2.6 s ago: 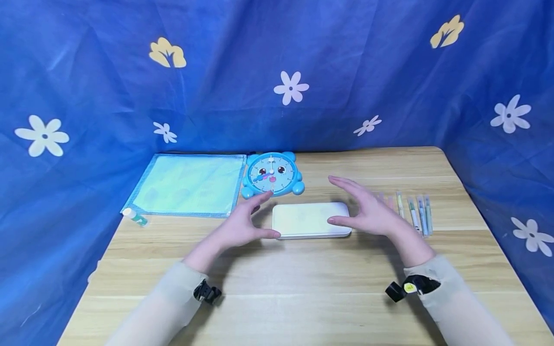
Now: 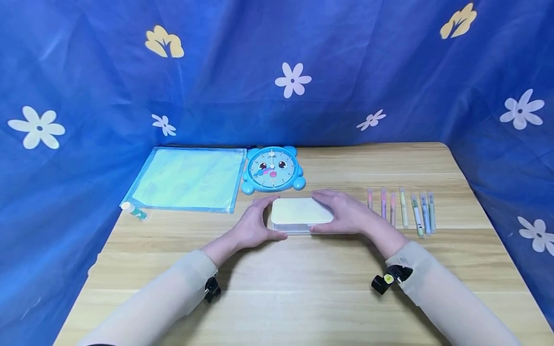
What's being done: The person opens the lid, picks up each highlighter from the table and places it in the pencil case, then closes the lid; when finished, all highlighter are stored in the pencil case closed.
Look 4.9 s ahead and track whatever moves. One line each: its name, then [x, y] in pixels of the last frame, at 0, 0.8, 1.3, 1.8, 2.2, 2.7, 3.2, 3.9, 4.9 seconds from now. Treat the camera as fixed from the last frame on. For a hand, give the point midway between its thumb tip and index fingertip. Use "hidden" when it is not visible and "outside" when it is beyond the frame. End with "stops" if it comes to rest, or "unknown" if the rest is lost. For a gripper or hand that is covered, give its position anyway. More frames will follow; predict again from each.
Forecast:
white pencil case: [310, 214] [311, 215] [311, 215] [312, 209] [312, 205] stops
right hand: [296, 212] [317, 207] [324, 205] [322, 186] [321, 174] [320, 168] [319, 169] [319, 169] [325, 166]

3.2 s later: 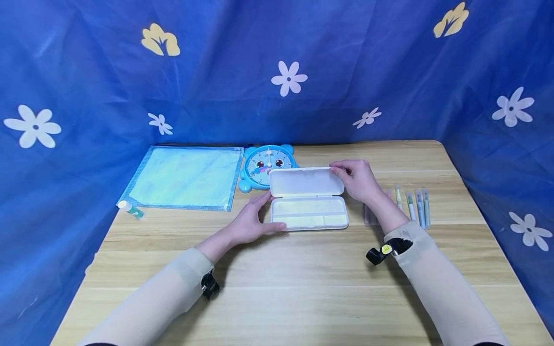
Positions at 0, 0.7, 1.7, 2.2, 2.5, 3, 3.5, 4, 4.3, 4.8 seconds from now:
peach-pink highlighter: [366, 203] [366, 203] [366, 203] [366, 203] [366, 203] [366, 203] [366, 205] [365, 205] [364, 200] [361, 191]
right hand: [316, 166] [316, 167] [322, 164] [341, 168] [351, 174] [355, 187] [351, 200] [350, 200] [349, 195] [343, 187]

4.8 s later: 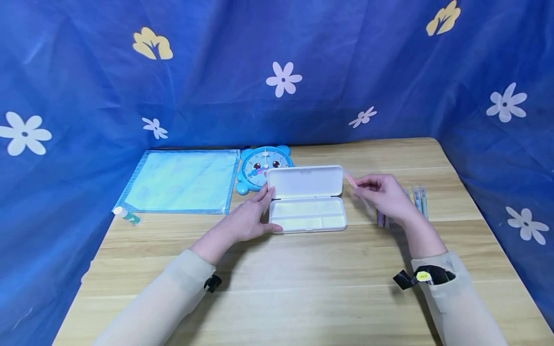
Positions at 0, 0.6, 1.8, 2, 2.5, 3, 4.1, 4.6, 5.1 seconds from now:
peach-pink highlighter: [358, 190] [326, 190] [300, 215] stops
purple-pink highlighter: [380, 213] [380, 213] [380, 213] [380, 213] [380, 213] [380, 213] [379, 208] [376, 208] [371, 198]
right hand: [341, 187] [307, 191] [282, 213] [282, 212] [297, 201] [327, 186] [366, 202] [359, 202] [354, 192]

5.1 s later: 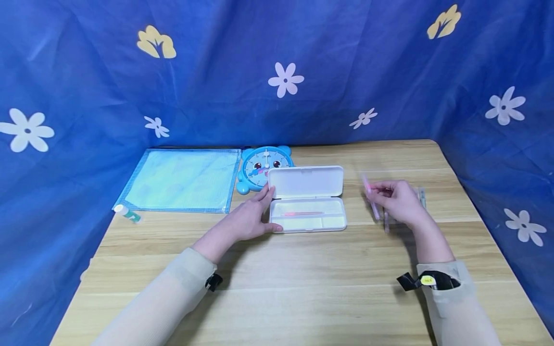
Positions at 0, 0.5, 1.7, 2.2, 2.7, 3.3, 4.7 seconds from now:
purple-pink highlighter: [371, 198] [362, 185] [313, 194] [303, 203] [301, 210] stops
right hand: [354, 192] [345, 182] [292, 195] [282, 206] [281, 209] [287, 205] [352, 187]

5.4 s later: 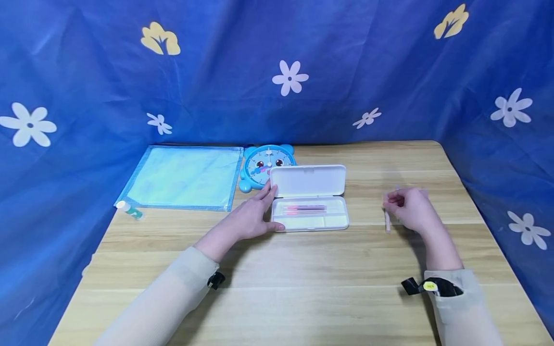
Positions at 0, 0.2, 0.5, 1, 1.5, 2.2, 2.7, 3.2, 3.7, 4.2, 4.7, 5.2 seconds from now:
coral-orange highlighter: [387, 211] [386, 212] [384, 211] [381, 201] [376, 187] [338, 183] [309, 198] [302, 202] stops
right hand: [372, 202] [372, 205] [369, 206] [365, 197] [356, 181] [314, 182] [286, 197] [281, 205] [281, 208] [282, 205] [301, 190] [332, 177]

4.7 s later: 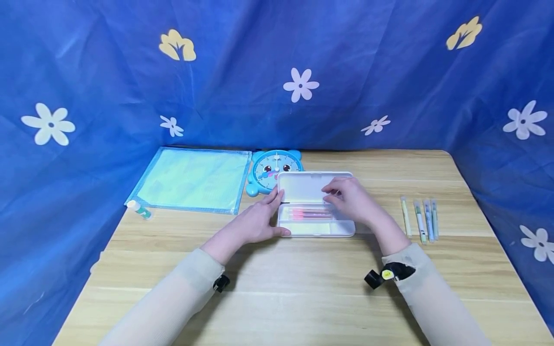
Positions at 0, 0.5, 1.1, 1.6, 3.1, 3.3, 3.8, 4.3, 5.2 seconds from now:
yellow highlighter: [406, 216] [406, 216] [406, 216] [408, 218] [388, 191] [373, 191] [332, 195] [313, 203] [309, 207]
right hand: [309, 195] [340, 184] [378, 189] [393, 206] [368, 187] [351, 186] [310, 195] [294, 204] [290, 209]

